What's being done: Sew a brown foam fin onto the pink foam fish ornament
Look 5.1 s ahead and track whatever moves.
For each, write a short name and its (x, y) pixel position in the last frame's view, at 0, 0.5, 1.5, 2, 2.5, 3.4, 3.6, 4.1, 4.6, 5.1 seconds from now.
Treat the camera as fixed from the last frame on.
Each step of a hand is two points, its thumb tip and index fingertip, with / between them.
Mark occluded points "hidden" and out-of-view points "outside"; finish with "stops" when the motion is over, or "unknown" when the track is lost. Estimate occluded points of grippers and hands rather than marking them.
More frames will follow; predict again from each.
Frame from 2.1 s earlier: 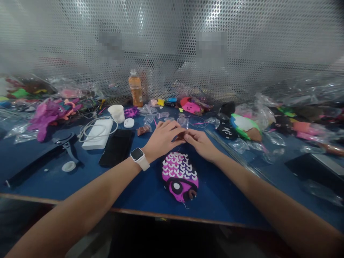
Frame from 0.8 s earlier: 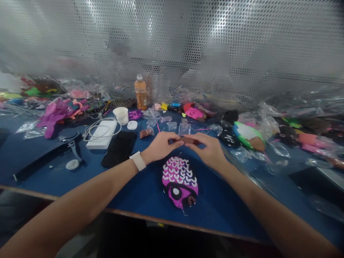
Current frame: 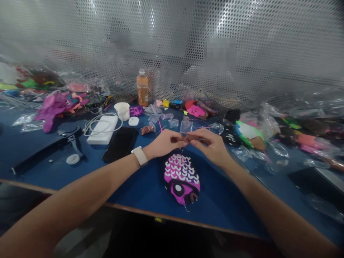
brown foam fin: (189, 138) (188, 142) (191, 138) (191, 135) (194, 140) (195, 141) (194, 142) (194, 143) stops
left hand: (189, 144)/(185, 149) (187, 143)/(186, 150) (193, 143)/(195, 142) (191, 138)/(190, 141) (195, 141)/(191, 148) (195, 141)/(185, 151) (195, 139)/(185, 150) (194, 146)/(186, 151) (195, 146)/(188, 152) (195, 143)/(186, 152)
right hand: (191, 141)/(187, 135) (189, 145)/(186, 140) (191, 142)/(191, 136) (188, 145)/(189, 131) (190, 146)/(189, 135) (191, 147)/(189, 136) (189, 147)/(187, 140) stops

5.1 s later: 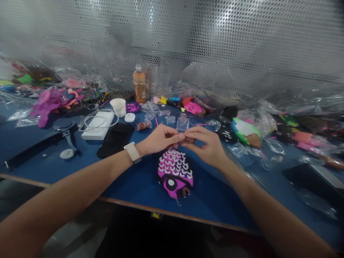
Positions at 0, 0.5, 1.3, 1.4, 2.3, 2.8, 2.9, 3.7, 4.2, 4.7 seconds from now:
brown foam fin: (187, 140) (188, 139) (190, 137) (188, 137) (183, 135) (183, 136) (183, 135) (183, 142) (181, 143) (179, 138)
left hand: (187, 138)/(179, 147) (186, 138)/(178, 146) (178, 136)/(176, 139) (175, 139)/(175, 141) (181, 141)/(184, 134) (184, 140)/(187, 133) (185, 142)/(189, 133) (185, 149)/(192, 139) (184, 149)/(187, 145) (185, 144)/(191, 137)
right hand: (182, 143)/(179, 137) (183, 144)/(180, 137) (187, 142)/(184, 136) (186, 141)/(183, 137) (181, 137)/(185, 121) (183, 134)/(185, 121) (183, 135)/(185, 121) (183, 141)/(180, 124) (180, 144)/(177, 129) (182, 138)/(180, 127)

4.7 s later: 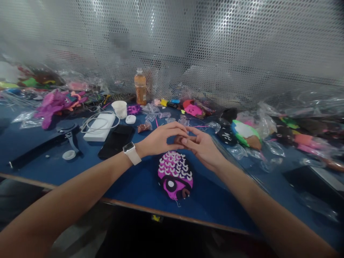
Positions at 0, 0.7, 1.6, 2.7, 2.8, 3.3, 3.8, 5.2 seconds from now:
brown foam fin: (179, 140) (177, 142) (179, 138) (183, 146) (183, 147) (184, 152) (186, 153) (184, 134)
left hand: (185, 146)/(190, 139) (185, 149)/(188, 145) (184, 143)/(189, 138) (182, 156)/(192, 148) (183, 152)/(193, 145) (184, 157)/(193, 153) (185, 155)/(191, 151) (185, 136)/(191, 128)
right hand: (181, 139)/(180, 129) (178, 141)/(176, 132) (182, 136)/(179, 128) (179, 152)/(174, 130) (180, 146)/(177, 129) (182, 152)/(175, 132) (183, 154)/(175, 135) (187, 132)/(184, 130)

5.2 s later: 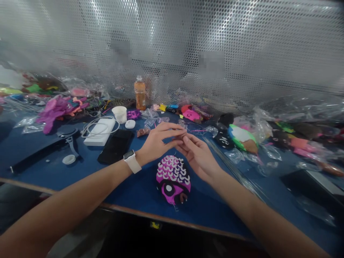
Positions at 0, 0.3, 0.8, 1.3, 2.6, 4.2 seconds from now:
left hand: (182, 141)/(187, 133) (184, 142)/(188, 134) (186, 144)/(191, 133) (187, 148)/(192, 133) (179, 140)/(185, 137) (171, 192)/(182, 186)
right hand: (184, 137)/(181, 134) (184, 137)/(180, 137) (188, 135)/(186, 134) (190, 133)/(183, 137) (182, 142)/(178, 142) (180, 142)/(178, 139)

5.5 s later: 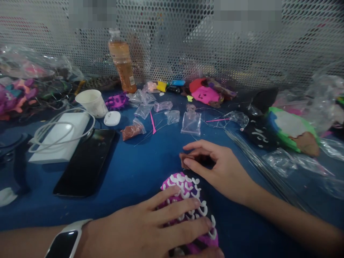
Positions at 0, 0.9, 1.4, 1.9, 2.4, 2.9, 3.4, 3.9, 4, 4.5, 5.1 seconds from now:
left hand: outside (178, 205)/(184, 166) (188, 234)/(190, 166) (184, 230)/(188, 172) (189, 256)/(198, 182) (186, 231)/(198, 177) (180, 190)/(188, 170) (177, 191)/(189, 179) (177, 190)/(190, 179) (173, 167)/(179, 161) (176, 160)/(178, 158)
right hand: (186, 159)/(184, 150) (190, 166)/(187, 152) (190, 165)/(182, 159) (189, 168)/(180, 160) (196, 161)/(186, 160) (198, 161)/(184, 154) (189, 165)/(184, 153) (186, 165)/(181, 158) (186, 163)/(181, 159) (187, 161)/(183, 158) (196, 167)/(186, 164)

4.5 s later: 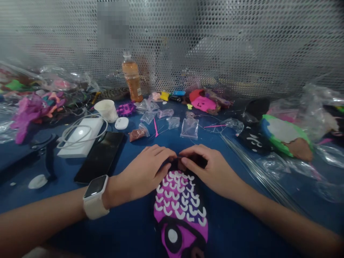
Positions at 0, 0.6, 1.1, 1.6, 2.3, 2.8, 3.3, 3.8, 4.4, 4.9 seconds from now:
brown foam fin: (180, 163) (183, 163) (184, 163) (184, 160) (185, 161) (184, 162) (184, 159) (200, 160) hidden hidden
pink foam fish ornament: (181, 214) (181, 214) (181, 214) (181, 214) (181, 214) (181, 214) (181, 214) (181, 214) (181, 214) (190, 213)
left hand: (171, 163)/(177, 159) (174, 159)/(176, 158) (174, 163)/(183, 161) (173, 181)/(188, 174) (175, 183)/(190, 175) (176, 202)/(184, 194) (175, 191)/(183, 192) (176, 177)/(185, 172) (173, 180)/(179, 173) (183, 209)/(200, 191)
right hand: (184, 159)/(180, 157) (191, 165)/(183, 163) (192, 164)/(183, 158) (194, 162)/(182, 157) (192, 160)/(182, 160) (179, 162)/(179, 161) (181, 150)/(183, 150) (195, 152)/(197, 156) (195, 168)/(180, 165) (196, 165)/(178, 163)

